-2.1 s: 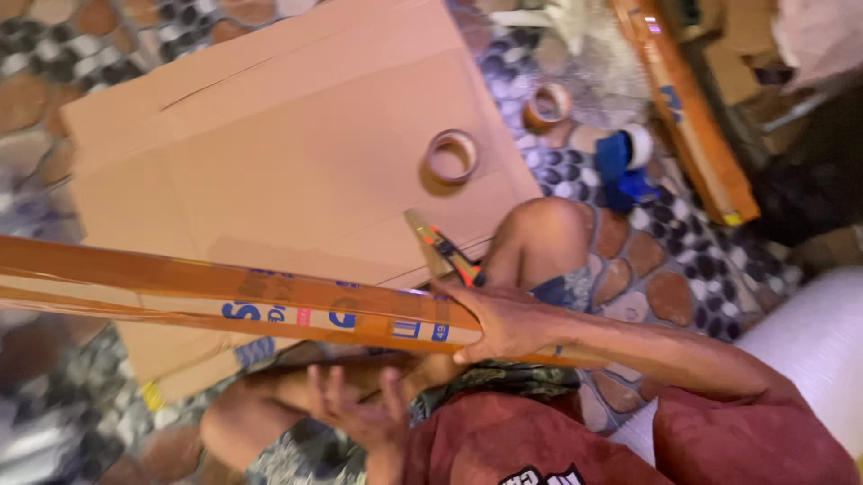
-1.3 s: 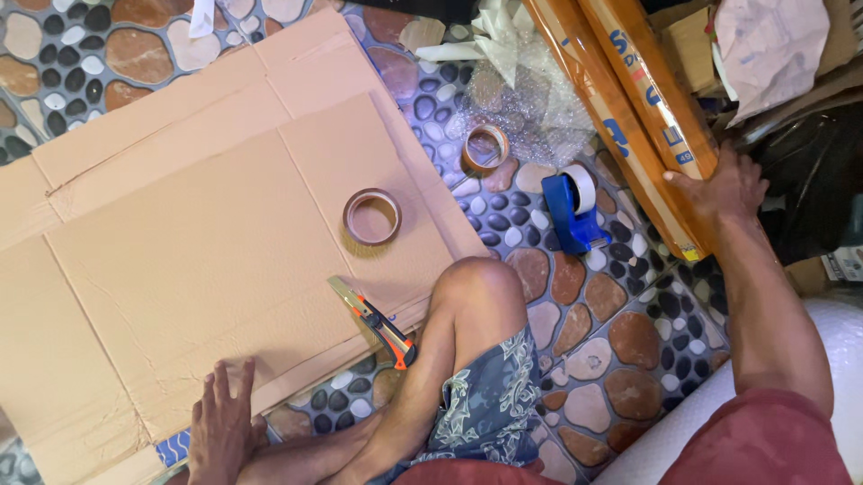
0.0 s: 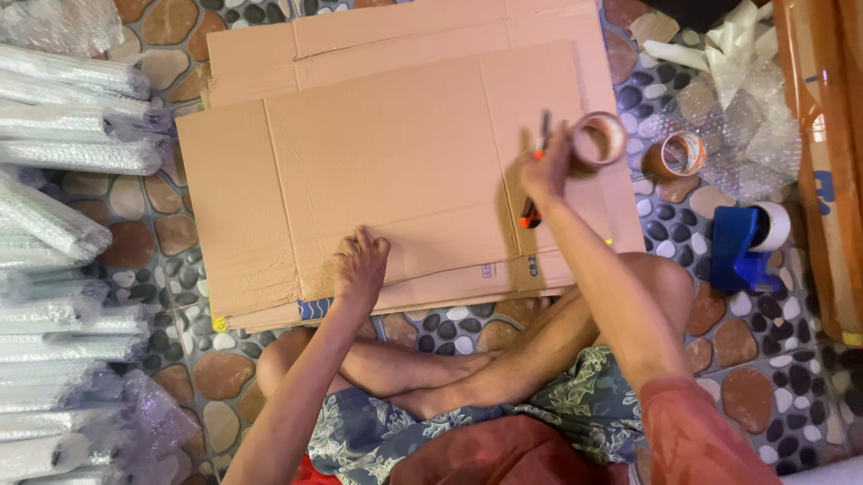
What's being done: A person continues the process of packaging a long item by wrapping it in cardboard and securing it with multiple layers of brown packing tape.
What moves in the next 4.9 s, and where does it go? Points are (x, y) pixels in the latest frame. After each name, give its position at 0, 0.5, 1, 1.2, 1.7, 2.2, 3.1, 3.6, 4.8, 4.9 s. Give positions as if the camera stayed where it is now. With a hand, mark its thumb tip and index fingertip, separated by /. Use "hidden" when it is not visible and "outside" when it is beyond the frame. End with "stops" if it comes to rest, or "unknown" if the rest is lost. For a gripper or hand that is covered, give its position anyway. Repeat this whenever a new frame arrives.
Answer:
orange and black utility knife: (535, 172) (644, 171) (633, 196) stops
brown packing tape roll: (596, 140) (677, 140) (665, 143) stops
cardboard sheet with blue print: (384, 175) (383, 206) (388, 218) (388, 217) (392, 228) (390, 221) (365, 257) (380, 256) (378, 219) (378, 217)
long bubble-wrapped roll: (30, 209) (30, 209) (30, 209) (30, 209) (30, 209) (30, 209) (30, 209) (30, 209) outside outside
left hand: (376, 261)/(379, 246) (335, 321)/(358, 280) (350, 296)/(361, 296) (350, 260)/(351, 232) (378, 307)/(367, 279) (307, 311)/(310, 284) (355, 336)/(340, 291) (336, 280)/(308, 279) (62, 202)/outside (53, 191)/(29, 214)
right hand: (532, 158)/(565, 122) (637, 135)/(662, 114) (477, 306)/(476, 275) (457, 242)/(480, 232) (474, 300)/(481, 237) (518, 287)/(502, 259) (506, 303)/(507, 279) (452, 268)/(493, 236) unknown

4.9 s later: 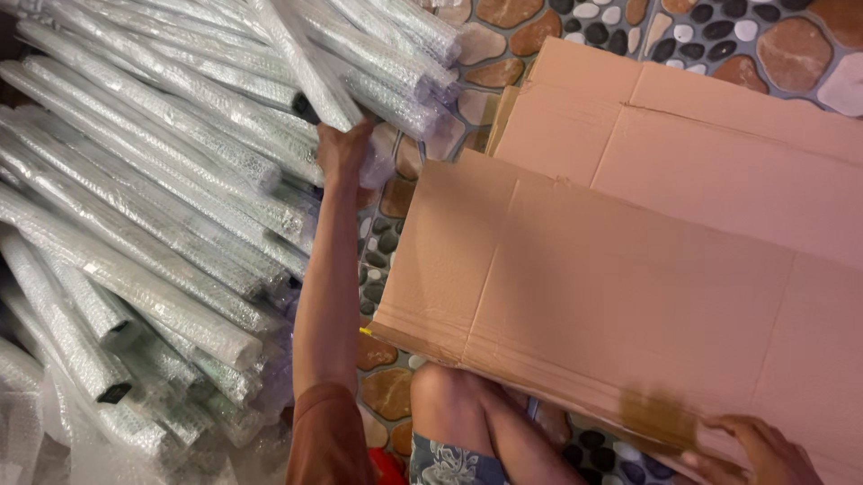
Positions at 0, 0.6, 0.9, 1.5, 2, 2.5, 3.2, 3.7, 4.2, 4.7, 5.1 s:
cardboard sheet with blue print: (627, 310) (633, 342) (603, 324) (648, 315) (634, 322) (618, 319) (660, 324) (631, 306) (618, 330) (616, 325) (628, 309)
long bubble-wrapped roll: (299, 54) (638, 254) (612, 377) (624, 402) (640, 394) (607, 373) (659, 383) (624, 349) (621, 374) (606, 359) (626, 336)
left hand: (379, 130)/(343, 136) outside/(721, 450) (622, 449)/(622, 438) (623, 438)/(614, 422) (632, 417)/(619, 393) (625, 407)/(623, 380) (568, 385)/(568, 335) (570, 369)/(567, 321) (450, 331)/(451, 295) (599, 391)/(584, 339) (632, 372)/(603, 317)
right hand: (692, 465)/(708, 432) (703, 382)/(700, 314) (720, 445)/(714, 392) (704, 450)/(673, 412) (691, 425)/(685, 403) (683, 414)/(674, 396) (682, 435)/(696, 392) (706, 421)/(736, 376) (700, 451)/(724, 408) (707, 447)/(726, 397) (668, 395)/(712, 359)

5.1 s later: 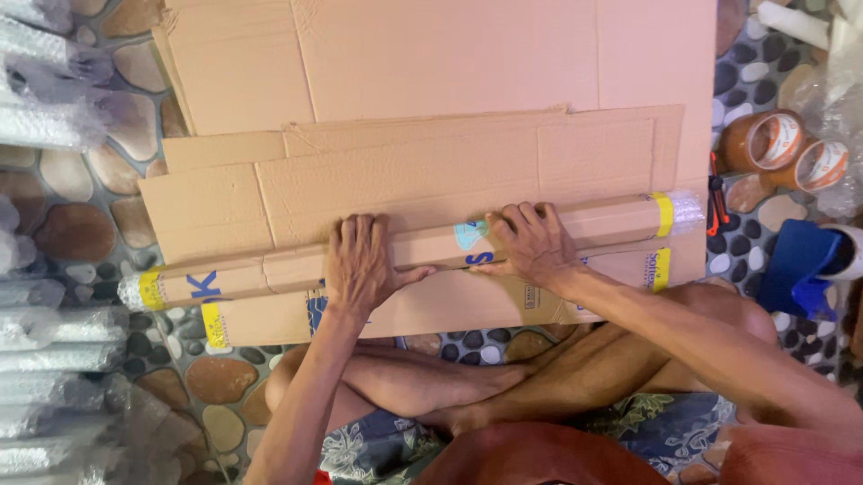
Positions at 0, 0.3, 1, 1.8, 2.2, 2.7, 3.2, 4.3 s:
brown packing tape roll: (763, 141) (763, 141) (763, 141) (763, 141) (763, 141) (763, 141) (769, 164) (476, 290)
cardboard sheet with blue print: (405, 222) (415, 220) (410, 203) (403, 199) (398, 196) (413, 194) (437, 231) (407, 263)
long bubble-wrapped roll: (411, 251) (420, 238) (420, 210) (402, 202) (398, 196) (412, 197) (437, 231) (407, 264)
left hand: (435, 278)/(386, 244) (438, 271)/(397, 229) (445, 242)/(405, 143) (448, 216)/(408, 179) (427, 226)/(398, 175) (427, 233)/(400, 182) (453, 260)/(426, 221) (430, 258)/(424, 239)
right hand: (477, 276)/(491, 225) (476, 268)/(486, 214) (439, 193)/(459, 150) (462, 226)/(473, 171) (523, 223)/(520, 145) (620, 195)/(654, 137) (755, 201)/(765, 196) (482, 329)/(486, 278)

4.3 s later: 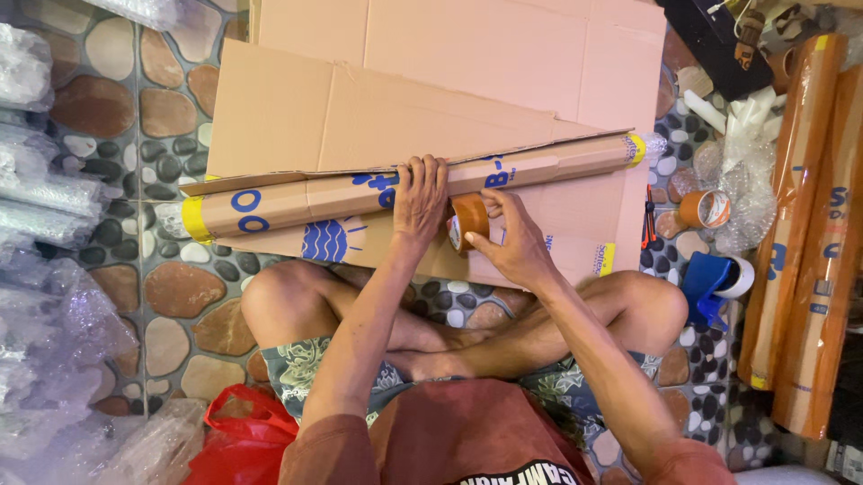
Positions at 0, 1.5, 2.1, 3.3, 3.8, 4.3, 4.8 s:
brown packing tape roll: (469, 222) (470, 224) (473, 223) (475, 187) (505, 239) (418, 280) (468, 232)
cardboard sheet with blue print: (418, 186) (417, 185) (415, 184) (426, 172) (516, 179) (423, 213) (388, 184)
long bubble-wrapped roll: (418, 187) (417, 187) (415, 185) (426, 174) (516, 179) (423, 213) (388, 184)
left hand: (438, 186)/(438, 167) (445, 190)/(438, 163) (444, 198)/(440, 170) (454, 210)/(435, 156) (515, 221)/(512, 151) (474, 230)/(450, 192) (414, 189)/(409, 180)
right hand: (473, 245)/(486, 201) (483, 224)/(472, 203) (502, 295)/(499, 293) (462, 190)/(467, 201) (508, 238)/(511, 239) (431, 247)/(428, 259) (462, 252)/(471, 246)

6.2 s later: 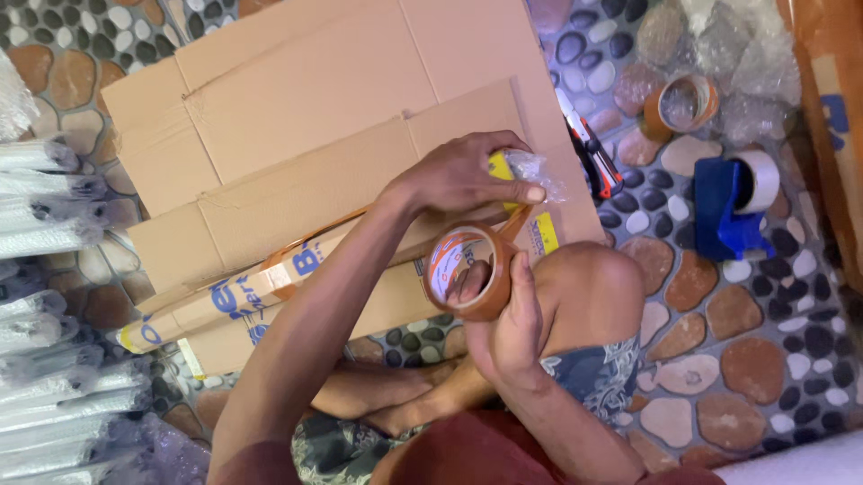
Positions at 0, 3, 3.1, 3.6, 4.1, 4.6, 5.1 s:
brown packing tape roll: (468, 272) (86, 362) (83, 363) (103, 353) (83, 348) (32, 372) (181, 326)
cardboard sheet with blue print: (330, 253) (336, 266) (300, 288) (269, 315) (228, 320) (253, 309) (269, 296)
left hand: (545, 209)/(530, 172) (85, 367)/(90, 362) (96, 357)/(91, 358) (138, 335)/(109, 359) (115, 339)/(101, 353) (145, 330)/(113, 351) (161, 343)/(107, 322)
right hand: (522, 261)/(478, 279) (389, 216)/(408, 178) (309, 251)/(308, 220) (144, 327)/(151, 321) (87, 363)/(107, 333) (29, 367)/(40, 368) (174, 330)/(192, 323)

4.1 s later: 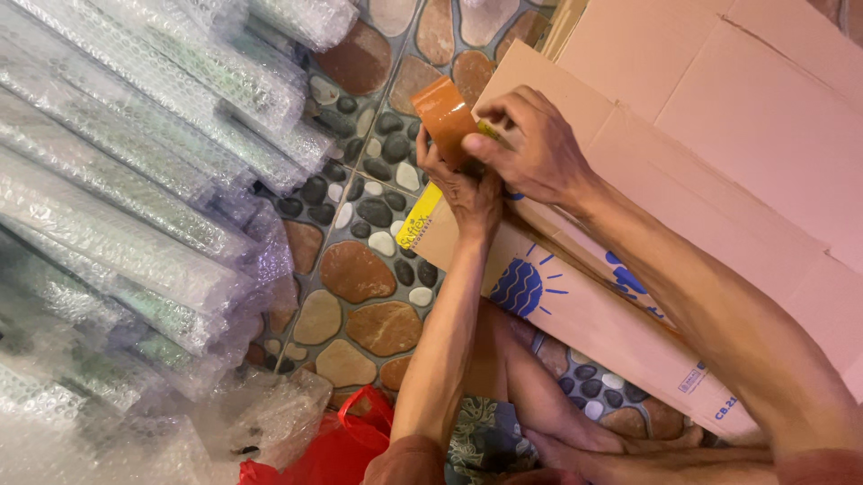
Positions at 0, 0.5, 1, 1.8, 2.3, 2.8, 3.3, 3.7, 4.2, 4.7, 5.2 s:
brown packing tape roll: (448, 121) (477, 123) (581, 224) outside outside outside outside outside outside outside (824, 386)
cardboard sheet with blue print: (641, 276) (641, 278) (692, 295) (641, 283) (712, 312) outside (768, 322) (810, 343) (705, 297) (691, 310) (609, 285)
left hand: (490, 154)/(442, 141) (490, 165)/(426, 140) (505, 200)/(499, 126) (486, 195)/(532, 127) (703, 369)/(753, 314) outside outside outside outside outside (848, 425)/(813, 389)
right hand: (468, 155)/(485, 135) (475, 111)/(505, 137) (574, 222)/(593, 235) outside outside outside outside outside (837, 453)/(847, 385) (862, 444)/outside (827, 412)/(855, 380)

